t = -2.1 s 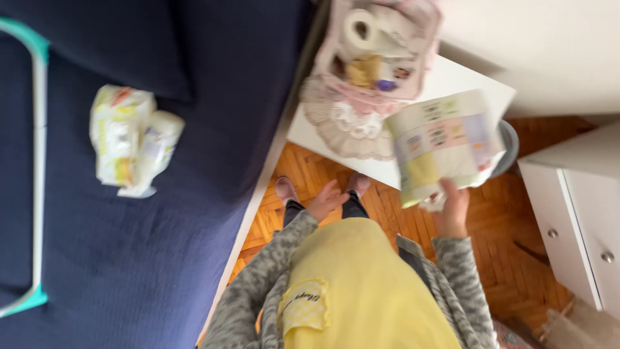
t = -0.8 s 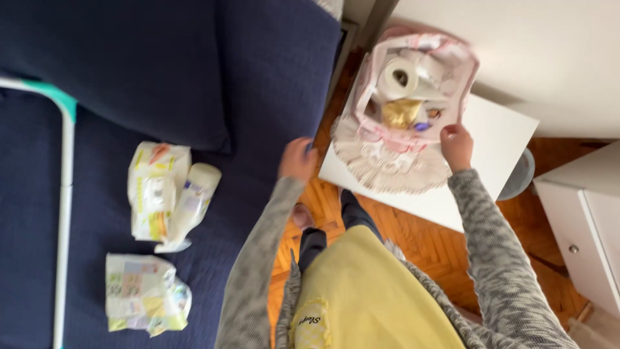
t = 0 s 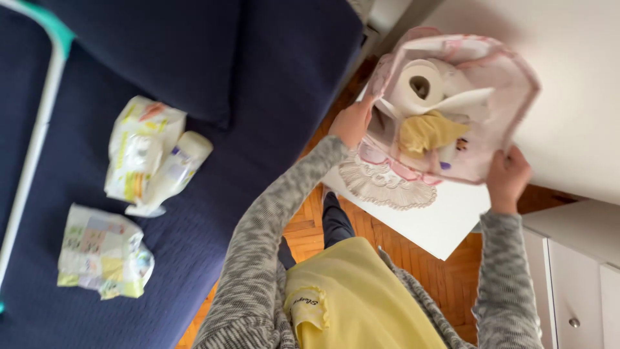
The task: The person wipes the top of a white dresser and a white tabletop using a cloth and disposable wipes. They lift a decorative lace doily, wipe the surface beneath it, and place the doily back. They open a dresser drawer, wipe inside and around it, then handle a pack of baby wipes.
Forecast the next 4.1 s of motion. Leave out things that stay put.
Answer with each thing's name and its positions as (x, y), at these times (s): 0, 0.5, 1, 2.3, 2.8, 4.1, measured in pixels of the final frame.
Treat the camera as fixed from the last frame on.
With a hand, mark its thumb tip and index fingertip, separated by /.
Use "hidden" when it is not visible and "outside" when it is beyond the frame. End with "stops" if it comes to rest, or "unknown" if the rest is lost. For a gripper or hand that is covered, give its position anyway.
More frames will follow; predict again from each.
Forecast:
pink fabric basket with toiletries: (449, 109) (271, 195) (99, 241) (135, 265) stops
left hand: (369, 111)/(373, 96) (201, 219)/(200, 205) (11, 301)/(10, 293) (301, 277)/(301, 265) (303, 259)/(303, 248) (315, 238)/(312, 223)
right hand: (502, 155)/(499, 164) (352, 211)/(351, 200) (139, 275)/(139, 267) (392, 172)/(399, 171) (370, 197)/(367, 194) (378, 264)/(379, 258)

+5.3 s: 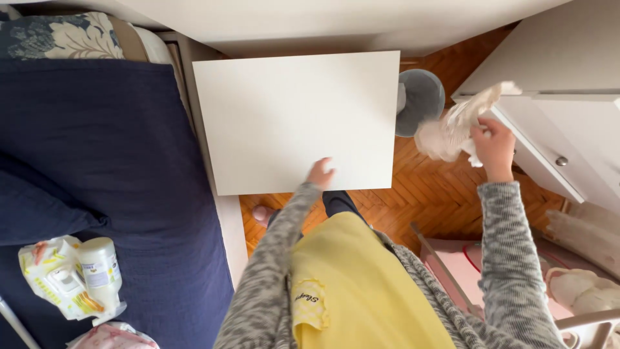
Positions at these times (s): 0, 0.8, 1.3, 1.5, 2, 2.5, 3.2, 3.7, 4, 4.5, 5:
beige lace doily: (457, 126) (451, 91) (480, 65) (464, 99) (331, 179) (184, 290) (180, 305) stops
white wet wipe: (474, 155) hidden hidden hidden hidden (181, 348) (165, 299) (300, 264) (357, 247) (400, 235) (398, 162)
left hand: (334, 168)/(330, 156) (253, 215)/(247, 209) (253, 208)/(249, 202) (256, 207)/(248, 200) (316, 234)/(276, 198) (159, 344)/(142, 336) (169, 300)/(169, 285) (294, 257)/(298, 255) (342, 233)/(352, 233) (391, 251)/(388, 231) (366, 193)/(361, 181)
right hand: (474, 128)/(478, 120) (496, 78)/(490, 75) (506, 75)/(509, 72) (499, 91)/(498, 85) (332, 210)/(326, 203) (162, 343)/(157, 334) (157, 313)/(144, 294) (302, 262)/(304, 256) (372, 242)/(377, 240) (429, 215)/(432, 215) (431, 145)/(440, 138)

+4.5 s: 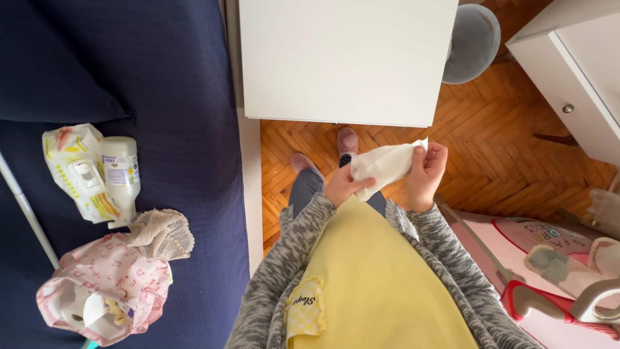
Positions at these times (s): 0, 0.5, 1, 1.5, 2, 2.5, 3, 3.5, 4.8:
white wet wipe: (386, 167) (399, 103) (408, 88) outside (422, 23) outside (384, 62) (349, 41) (354, 44)
left hand: (373, 180)/(374, 163) (359, 133)/(357, 123) (317, 159)/(315, 155) (287, 122)/(272, 126) (288, 120)/(277, 120) (287, 124)/(276, 123) (288, 121)/(278, 120) (291, 121)/(281, 117) (296, 118)/(284, 115)
right hand: (420, 147)/(423, 149) (437, 86)/(447, 80) (418, 69)/(435, 67) outside (400, 48)/(417, 28) outside (356, 77)/(378, 60) (337, 64)/(341, 38) (361, 63)/(347, 50)

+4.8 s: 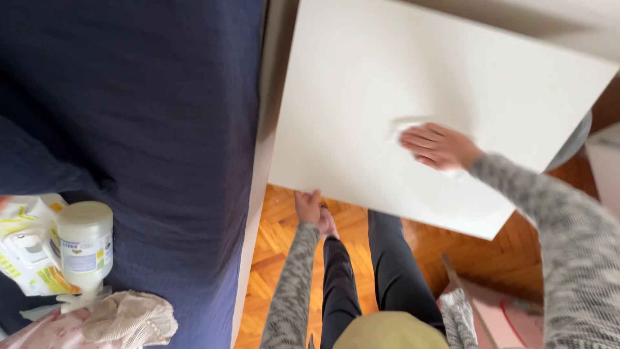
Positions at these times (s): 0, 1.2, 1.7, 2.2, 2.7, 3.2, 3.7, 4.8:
white wet wipe: (412, 133) (355, 206) (444, 247) (515, 224) (510, 197) (491, 173) (566, 214) (371, 196)
left hand: (318, 191)/(302, 182) (308, 228)/(298, 219) (324, 237)/(315, 225) (334, 241)/(331, 234) (336, 243)/(333, 238) (350, 244)/(346, 238) (344, 234)/(342, 229) (332, 207)/(325, 197)
right hand: (417, 160)/(401, 140) (363, 224)/(351, 218) (450, 268)/(435, 258) (503, 233)/(505, 233) (520, 220)/(523, 212) (461, 196)/(487, 172) (551, 222)/(565, 213) (382, 195)/(373, 185)

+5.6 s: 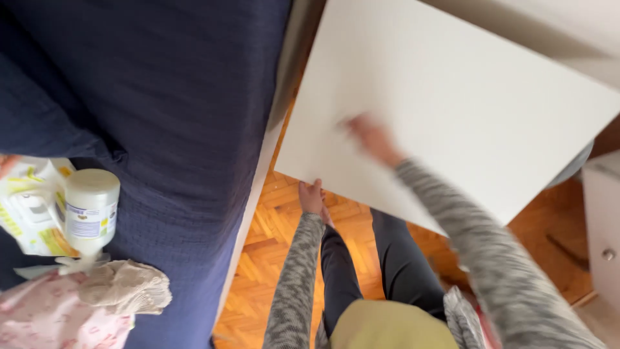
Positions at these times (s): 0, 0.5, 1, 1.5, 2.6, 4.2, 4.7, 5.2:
white wet wipe: (347, 126) (310, 78) (287, 148) (407, 127) (510, 181) hidden hidden (483, 212)
left hand: (318, 181)/(311, 177) (324, 192)/(317, 188) (314, 233)/(311, 229) (295, 245)/(294, 243) (322, 232)/(318, 227) (309, 216)/(308, 213) (328, 217)/(325, 212) (331, 254)/(328, 248)
right hand: (357, 136)/(348, 124) (323, 81)/(309, 70) (293, 157)/(287, 137) (397, 145)/(398, 128) (498, 189)/(519, 186) unknown

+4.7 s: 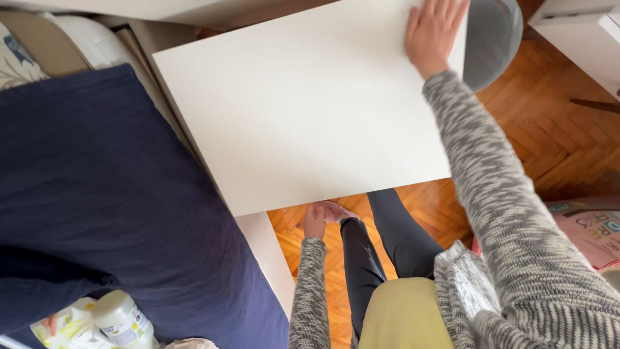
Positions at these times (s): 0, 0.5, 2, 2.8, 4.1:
white wet wipe: hidden (456, 136) (374, 150) (458, 192) (359, 196)
white nightstand drawer: hidden hidden hidden (363, 184) (384, 183)
left hand: (321, 206)/(318, 203) (340, 238)/(337, 234) (344, 284)/(342, 280) (341, 266)/(337, 261) (338, 243)/(334, 238)
right hand: (410, 8)/outside (443, 138)/(469, 128) (374, 131)/(380, 128) (461, 191)/(462, 176) (361, 188)/(356, 179)

